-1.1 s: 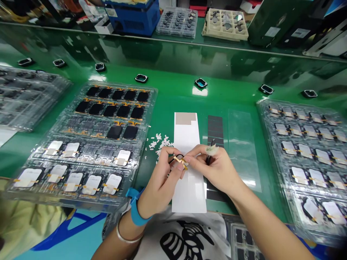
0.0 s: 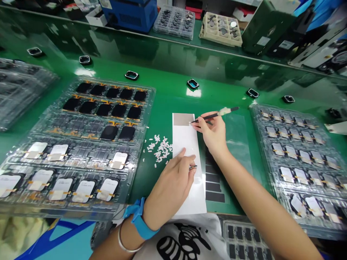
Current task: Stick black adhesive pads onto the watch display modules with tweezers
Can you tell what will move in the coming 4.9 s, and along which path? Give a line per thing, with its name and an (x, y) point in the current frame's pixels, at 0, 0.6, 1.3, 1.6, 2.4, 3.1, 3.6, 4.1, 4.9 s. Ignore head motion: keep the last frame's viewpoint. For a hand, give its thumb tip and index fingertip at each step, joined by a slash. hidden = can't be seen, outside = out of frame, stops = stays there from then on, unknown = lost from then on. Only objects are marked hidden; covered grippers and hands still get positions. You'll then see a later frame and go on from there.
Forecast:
black tweezers with taped handle: (214, 116) (213, 114) (213, 115) (235, 120) (240, 165) (239, 163) (275, 174) (264, 192) (269, 190)
watch display module with orange flex cable: (190, 168) (190, 168) (190, 168) (183, 161) (189, 164) (189, 164) (187, 165) (215, 196) (217, 199)
small beige adhesive pad: (187, 124) (187, 124) (187, 123) (195, 131) (193, 164) (193, 164) hidden hidden hidden
left hand: (194, 170)/(197, 170) (194, 171)/(196, 172) (193, 171)/(196, 172) (188, 160)/(187, 160) (187, 157)/(192, 160) (187, 159)/(191, 160) (195, 164)/(187, 163) (218, 203)/(219, 204) (212, 200)/(217, 206)
right hand: (197, 115)/(202, 116) (196, 116)/(201, 116) (196, 117)/(199, 118) (214, 123)/(217, 125) (217, 161)/(224, 162) (216, 160)/(224, 161) (243, 169)/(255, 170) (239, 191)/(244, 189) (244, 189)/(251, 190)

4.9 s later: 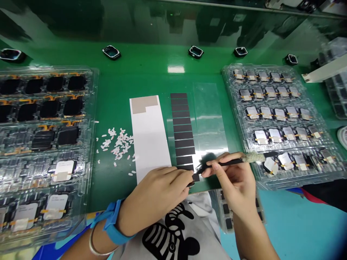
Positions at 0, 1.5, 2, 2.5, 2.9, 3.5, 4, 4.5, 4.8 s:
black tweezers with taped handle: (237, 160) (204, 164) (204, 161) (204, 159) (205, 164) (207, 163) (206, 166) stops
watch display module with orange flex cable: (188, 181) (148, 151) (147, 150) (149, 149) (149, 149) (148, 152) (147, 151) (23, 176) (28, 168)
left hand: (183, 183)/(189, 188) (154, 155)/(155, 126) (151, 155)/(155, 126) (152, 154)/(155, 126) (151, 153)/(155, 126) (152, 153)/(158, 128) (153, 155)/(159, 130) (17, 172)/(35, 165) (39, 140)/(33, 139)
right hand: (214, 164)/(220, 164) (168, 155)/(180, 159) (170, 153)/(181, 155) (170, 152)/(181, 154) (169, 156)/(180, 157) (171, 155)/(182, 156) (169, 155)/(181, 157) (166, 164)/(191, 160) (164, 160)/(182, 163)

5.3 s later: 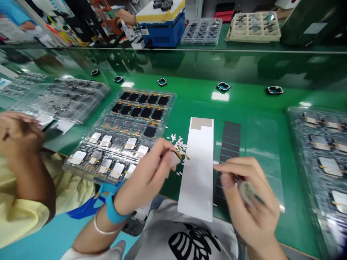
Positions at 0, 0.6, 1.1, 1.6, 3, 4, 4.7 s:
black tweezers with taped handle: (247, 191) (213, 194) (221, 158) (233, 157) (231, 107) (226, 115) (226, 117)
watch display module with orange flex cable: (175, 157) (195, 163) (194, 166) (194, 164) (201, 163) stops
left hand: (171, 152)/(175, 154) (201, 163)/(206, 161) (196, 163)/(196, 164) (197, 163)/(195, 162) (202, 165)/(207, 160) (204, 167)/(210, 163) (203, 165)/(206, 163)
right hand: (221, 176)/(214, 170) (211, 164)/(206, 158) (205, 154)/(206, 158) (201, 160)/(202, 169) (222, 111)/(213, 122) (208, 121)/(214, 119) (209, 117)/(217, 117)

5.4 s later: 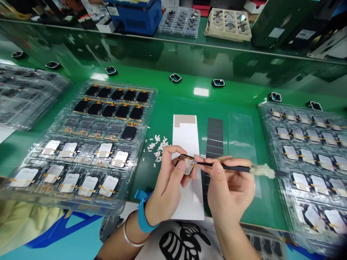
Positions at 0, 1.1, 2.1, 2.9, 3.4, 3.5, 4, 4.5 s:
black tweezers with taped handle: (240, 168) (239, 168) (267, 197) (266, 196) (300, 213) (297, 212) (281, 208) (267, 201)
watch display module with orange flex cable: (186, 164) (186, 165) (214, 195) (213, 195) (208, 185) (202, 183) (197, 177) (199, 170)
left hand: (182, 158)/(187, 158) (183, 159)/(185, 159) (219, 198)/(219, 198) (217, 198)/(218, 197) (212, 186)/(222, 182) (207, 184)/(218, 178) (201, 176)/(214, 157) (201, 174)/(207, 148)
right hand: (215, 162)/(225, 163) (215, 163)/(225, 165) (240, 193)/(244, 191) (239, 190)/(244, 190) (259, 201)/(283, 207) (249, 196)/(271, 200) (235, 191)/(256, 198) (224, 182)/(244, 188)

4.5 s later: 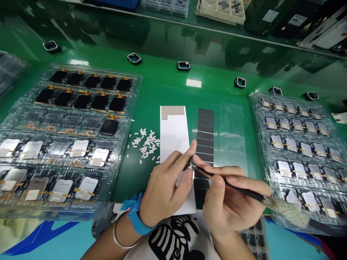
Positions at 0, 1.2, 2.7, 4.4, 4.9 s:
black tweezers with taped handle: (256, 196) (252, 194) (250, 191) hidden (237, 187)
watch display module with orange flex cable: (187, 165) (187, 164) (187, 164) (47, 152) (48, 151)
left hand: (190, 169)/(196, 141) (191, 167)/(196, 140) (190, 166)/(195, 141) (60, 144)/(65, 124) (105, 126)/(98, 119)
right hand: (213, 177)/(234, 183) (210, 177)/(231, 179) (208, 174)/(226, 179) unknown

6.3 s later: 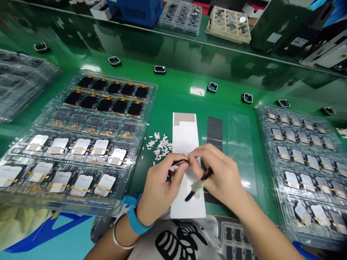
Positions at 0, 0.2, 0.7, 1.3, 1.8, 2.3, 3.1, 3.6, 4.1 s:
black tweezers with taped handle: (201, 183) (202, 140) (212, 149) (211, 156) (211, 162) (223, 119) (201, 111) stops
watch display module with orange flex cable: (179, 165) (190, 175) (177, 167) (177, 166) (177, 166) (184, 164) (187, 164) stops
left hand: (185, 165)/(189, 164) (193, 174)/(197, 175) (179, 166)/(180, 167) (180, 165)/(180, 164) (179, 164)/(179, 164) (186, 166)/(189, 163) (189, 166)/(194, 161) (189, 166)/(193, 161) (188, 164)/(193, 159)
right hand: (194, 157)/(190, 158) (187, 146)/(189, 151) (186, 162)/(187, 164) (184, 162)/(184, 168) (184, 161)/(184, 168) (211, 116)/(199, 129) (184, 114)/(190, 113) (186, 113)/(191, 113) (184, 117)/(188, 116)

